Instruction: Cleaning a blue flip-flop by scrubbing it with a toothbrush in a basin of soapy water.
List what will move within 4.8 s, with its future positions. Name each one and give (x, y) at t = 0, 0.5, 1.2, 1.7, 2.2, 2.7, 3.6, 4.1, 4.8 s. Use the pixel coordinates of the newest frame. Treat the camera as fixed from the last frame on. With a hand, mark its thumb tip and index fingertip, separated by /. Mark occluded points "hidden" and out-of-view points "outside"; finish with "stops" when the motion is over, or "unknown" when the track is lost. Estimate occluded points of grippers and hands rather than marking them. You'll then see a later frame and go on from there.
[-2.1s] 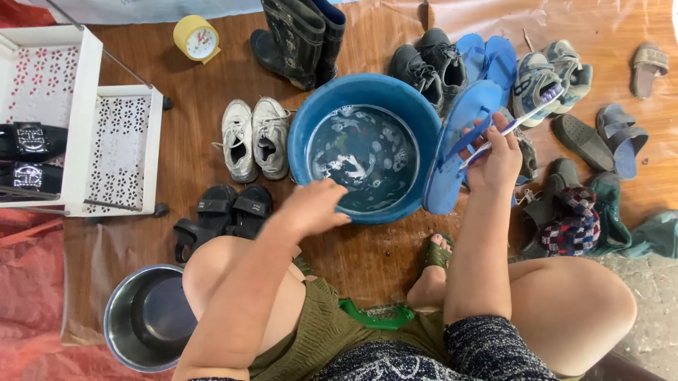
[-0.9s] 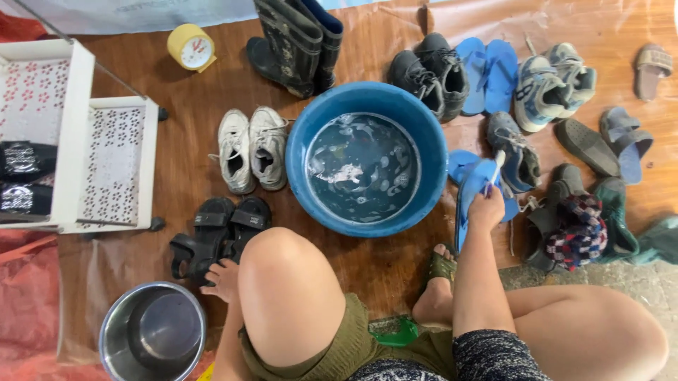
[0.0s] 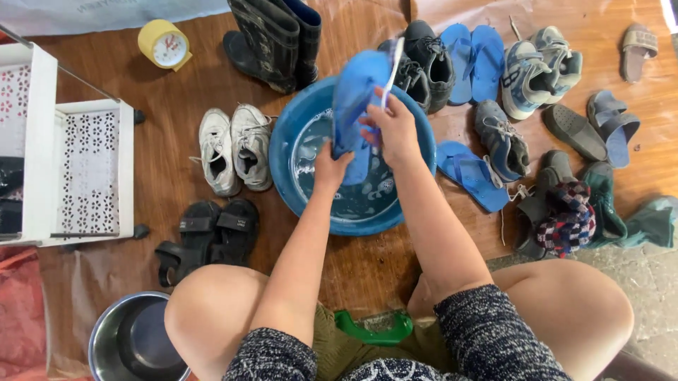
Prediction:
blue flip-flop: (357, 114) (336, 154) (346, 178) (341, 162) (347, 131) (350, 104) (322, 100) (346, 112) (316, 96)
white and purple toothbrush: (390, 80) (393, 170) (384, 181) (389, 155) (405, 119) (370, 141) (359, 149) (376, 110) (364, 130)
left hand: (354, 151)/(336, 139) (331, 180)/(320, 175) (350, 195)/(336, 199) (345, 181)/(337, 182) (354, 178)/(341, 159) (345, 160)/(330, 124) (337, 154)/(312, 124) (346, 161)/(322, 126) (319, 147)/(300, 119)
right hand: (371, 106)/(380, 89) (386, 178)/(385, 174) (378, 189)/(379, 189) (385, 171)/(382, 164) (420, 133)/(419, 119) (394, 155)/(371, 138) (382, 171)/(358, 146) (393, 132)/(377, 107) (389, 148)/(366, 127)

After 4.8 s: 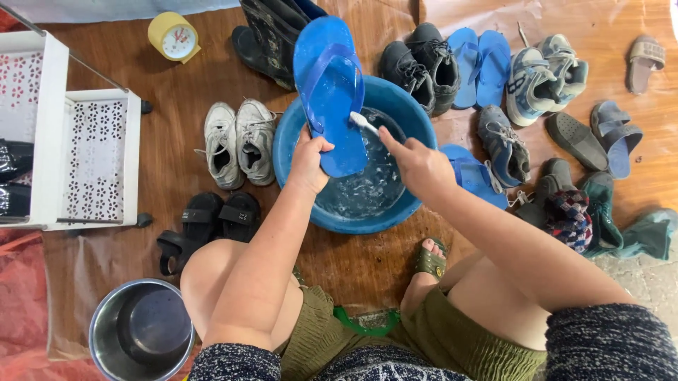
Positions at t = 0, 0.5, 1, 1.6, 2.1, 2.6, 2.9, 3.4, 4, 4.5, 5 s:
blue flip-flop: (331, 95) (335, 94) (334, 93) (340, 99) (356, 105) (319, 81) (321, 88) (315, 90) (299, 88) (328, 94) (349, 107)
white and purple toothbrush: (377, 132) (382, 132) (385, 141) (380, 141) (364, 134) (378, 146) (358, 166) (353, 166) (360, 167) (356, 168) (365, 151)
left hand: (331, 147)/(313, 117) (336, 143)/(317, 115) (335, 143)/(318, 115) (329, 122)/(319, 122) (342, 128)/(335, 126) (307, 114)/(311, 108) (308, 113)/(305, 115) (305, 115)/(304, 113) (293, 115)/(293, 113) (315, 120)/(314, 118) (337, 127)/(338, 129)
right hand: (402, 152)/(379, 129) (407, 150)/(383, 127) (408, 161)/(389, 139) (401, 159)/(378, 135) (380, 156)/(367, 132) (398, 167)/(382, 143) (383, 181)/(358, 159) (381, 185)/(357, 165) (383, 183)/(362, 164) (384, 183)/(358, 165) (387, 166)/(369, 148)

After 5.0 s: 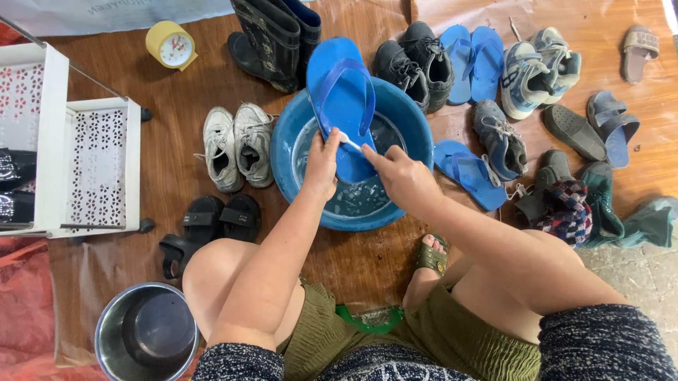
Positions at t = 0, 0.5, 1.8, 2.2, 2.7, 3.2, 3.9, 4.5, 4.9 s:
blue flip-flop: (342, 107) (360, 115) (369, 136) (356, 127) (335, 114) (346, 117) (368, 129) (347, 120) (349, 123)
white and purple toothbrush: (360, 149) (358, 149) (386, 125) (380, 125) (355, 157) (380, 118) (377, 118) (365, 136) (352, 139)
left hand: (332, 128)/(333, 129) (360, 152)/(347, 137) (369, 164)/(354, 147) (359, 154)/(339, 140) (340, 144)/(317, 130) (351, 146)/(326, 131) (361, 156)/(348, 138) (330, 122)/(325, 131) (342, 161)/(333, 140)
right hand: (382, 164)/(363, 147) (377, 165)/(358, 145) (402, 141)/(386, 117) (397, 141)/(380, 122) (378, 175)/(360, 158) (395, 134)/(385, 118) (398, 137)/(374, 118) (386, 154)/(369, 137) (378, 156)/(353, 140)

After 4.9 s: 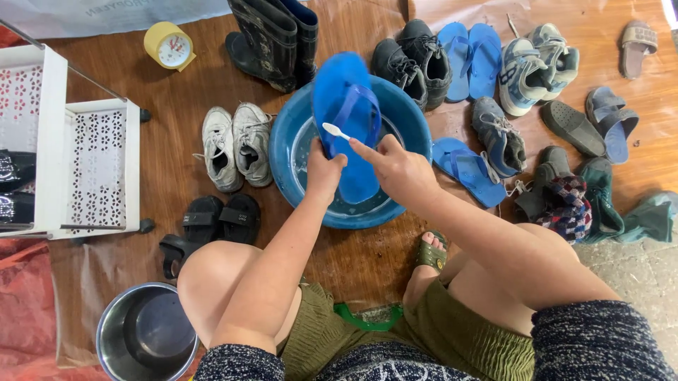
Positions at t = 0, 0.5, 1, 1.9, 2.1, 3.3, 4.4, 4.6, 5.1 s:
blue flip-flop: (347, 124) (350, 138) (343, 136) (367, 157) (364, 155) (365, 169) (356, 154) (358, 154) (334, 134)
white and purple toothbrush: (351, 140) (386, 101) (380, 120) (388, 108) (398, 100) (372, 145) (395, 118) (400, 108) (373, 147)
left hand: (341, 161)/(332, 140) (345, 167)/(332, 144) (346, 140)/(328, 137) (359, 164)/(346, 147) (364, 160)/(344, 143) (357, 172)/(347, 160) (351, 160)/(340, 145) (352, 161)/(341, 146) (334, 141)/(320, 136)
right hand: (376, 156)/(352, 140) (401, 125)/(386, 101) (402, 137)/(383, 123) (412, 122)/(389, 108) (419, 115)/(399, 101) (397, 149)/(374, 145) (411, 131)/(396, 118) (416, 121)/(401, 109) (395, 158)/(376, 150)

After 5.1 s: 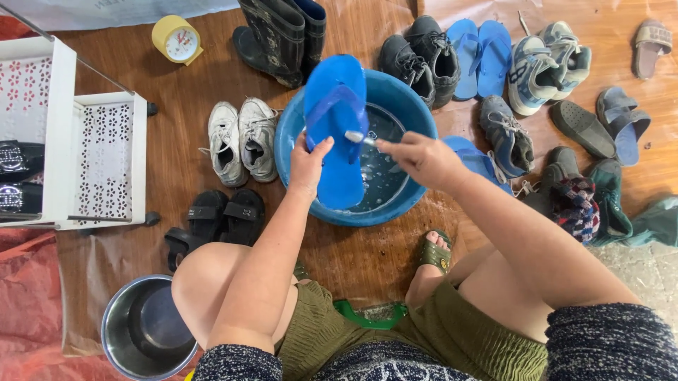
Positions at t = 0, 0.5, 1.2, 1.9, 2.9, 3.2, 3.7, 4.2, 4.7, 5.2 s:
blue flip-flop: (337, 129) (356, 145) (334, 131) (356, 143) (355, 138) (356, 137) (351, 131) (353, 114) (344, 98) (353, 132)
white and purple toothbrush: (376, 143) (402, 100) (368, 148) (407, 94) (378, 143) (407, 109) (384, 146) (409, 90) (396, 86) (413, 67)
left hand: (337, 136)/(322, 131) (356, 148)/(335, 133) (335, 134)/(313, 129) (353, 146)/(337, 132) (342, 131)/(340, 139) (354, 140)/(340, 145) (347, 133)/(330, 132) (346, 116)/(338, 123) (337, 100)/(321, 100) (342, 135)/(334, 118)
right hand: (398, 154)/(379, 147) (423, 116)/(403, 105) (389, 158)/(377, 152) (424, 113)/(409, 95) (399, 150)/(383, 141) (422, 119)/(420, 119) (405, 153)/(402, 151) (427, 97)/(423, 96) (416, 93)/(414, 95) (426, 76)/(426, 77)

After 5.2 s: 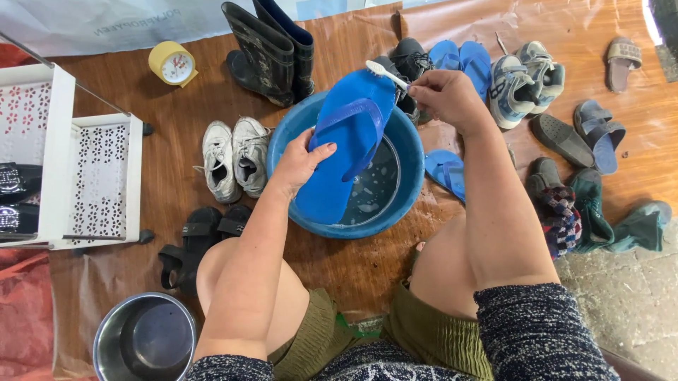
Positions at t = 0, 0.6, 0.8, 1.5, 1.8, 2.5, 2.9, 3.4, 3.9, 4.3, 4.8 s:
blue flip-flop: (344, 144) (341, 151) (343, 151) (340, 135) (343, 138) (343, 134) (345, 134) (360, 137) (366, 163) (335, 157) (321, 137)
white and purple toothbrush: (399, 83) (375, 97) (397, 92) (361, 125) (385, 105) (383, 105) (389, 100) (388, 103) (362, 125) (338, 134) (340, 146)
left hand: (333, 147)/(326, 131) (337, 151)/(325, 153) (339, 152)/(325, 153) (327, 159)/(315, 154) (329, 164)/(318, 156) (328, 165)/(316, 146) (332, 163)/(317, 147) (356, 172)/(331, 158) (380, 190)/(353, 167) (329, 163)/(324, 137) (323, 149)/(310, 131)
right hand: (412, 91)/(411, 92) (394, 106)/(393, 108) (416, 104)/(415, 103) (382, 132)/(382, 136) (401, 118)/(399, 120) (399, 117)/(401, 118) (404, 113)/(404, 114) (397, 111)/(392, 94) (364, 142)/(360, 133) (354, 145)/(345, 132) (367, 157)/(346, 148)

